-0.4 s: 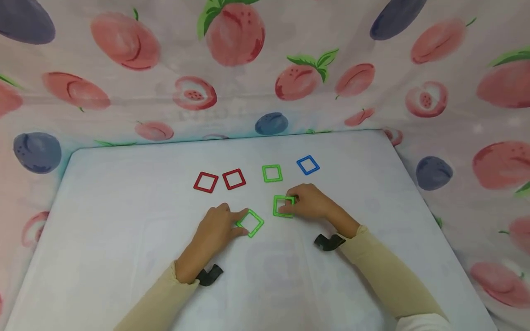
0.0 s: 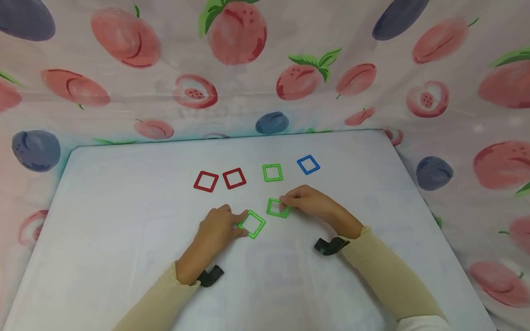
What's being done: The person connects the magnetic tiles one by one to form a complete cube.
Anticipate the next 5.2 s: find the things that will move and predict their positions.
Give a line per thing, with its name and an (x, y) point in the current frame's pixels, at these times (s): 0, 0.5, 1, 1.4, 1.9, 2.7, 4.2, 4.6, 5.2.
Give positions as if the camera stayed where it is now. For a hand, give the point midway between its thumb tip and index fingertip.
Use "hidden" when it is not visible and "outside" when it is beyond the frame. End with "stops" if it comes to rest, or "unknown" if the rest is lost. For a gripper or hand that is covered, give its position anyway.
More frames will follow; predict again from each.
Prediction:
green square magnetic tile: (252, 224) (252, 225) (254, 224) (254, 222) (255, 222) (260, 217) (257, 212) stops
green square magnetic tile: (278, 208) (261, 210) (259, 209) (258, 208) (256, 209) (252, 208) (246, 209) stops
green square magnetic tile: (272, 172) (272, 172) (272, 172) (272, 172) (272, 172) (272, 172) (273, 177) (270, 180) (260, 190)
left hand: (249, 224) (250, 225) (250, 224) (251, 224) (248, 206) (252, 219) stops
right hand: (282, 205) (265, 210) (265, 212) (264, 210) (263, 211) (271, 214) (272, 171) (275, 176) (259, 192)

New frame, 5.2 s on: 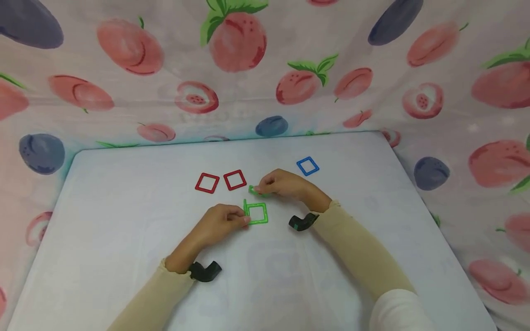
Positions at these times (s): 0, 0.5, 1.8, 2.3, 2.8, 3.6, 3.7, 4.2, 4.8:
green square magnetic tile: (260, 191) (255, 201) (256, 200) (256, 201) (254, 204) (247, 206) stops
blue square magnetic tile: (308, 165) (308, 165) (308, 165) (308, 165) (308, 165) (308, 165) (308, 165) (307, 166) (294, 185)
left hand: (251, 222) (251, 223) (251, 223) (245, 207) (248, 207) (242, 211) stops
right hand: (260, 193) (256, 200) (260, 197) (271, 214) (269, 213) (269, 206) (271, 201) (323, 166) (305, 188)

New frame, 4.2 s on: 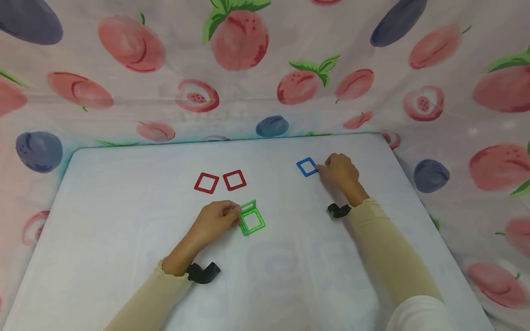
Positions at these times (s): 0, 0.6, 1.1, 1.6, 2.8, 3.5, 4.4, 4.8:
green square magnetic tile: (243, 220) (242, 220) (242, 220) (241, 220) (247, 224) (253, 226) (257, 225) (258, 224)
blue square magnetic tile: (307, 166) (294, 185) (283, 196) (275, 205) (261, 207) (259, 203) (255, 201) (251, 202)
right hand: (323, 167) (305, 189) (296, 197) (282, 205) (264, 208) (265, 204) (260, 199) (256, 197)

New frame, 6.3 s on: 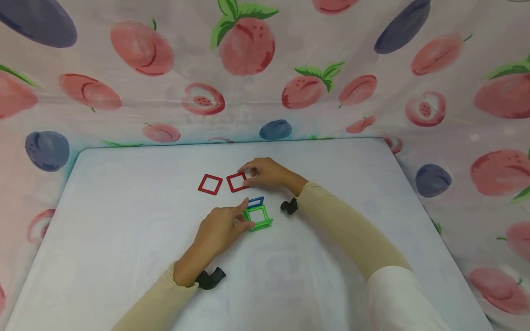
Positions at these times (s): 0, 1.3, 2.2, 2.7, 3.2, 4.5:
red square magnetic tile: (238, 182) (274, 189) (267, 207) (266, 207) (268, 207) (268, 212)
right hand: (243, 178) (280, 188) (270, 217) (267, 208) (268, 214) (259, 195)

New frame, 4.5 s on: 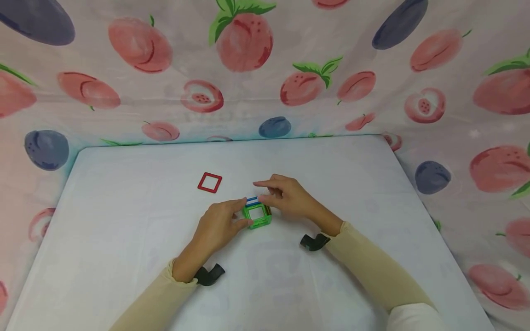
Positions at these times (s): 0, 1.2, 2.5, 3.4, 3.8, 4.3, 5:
red square magnetic tile: (210, 182) (209, 182) (260, 195) (258, 207) stops
right hand: (258, 192) (209, 180) (269, 189) (262, 199) (259, 198) (254, 197) (260, 207)

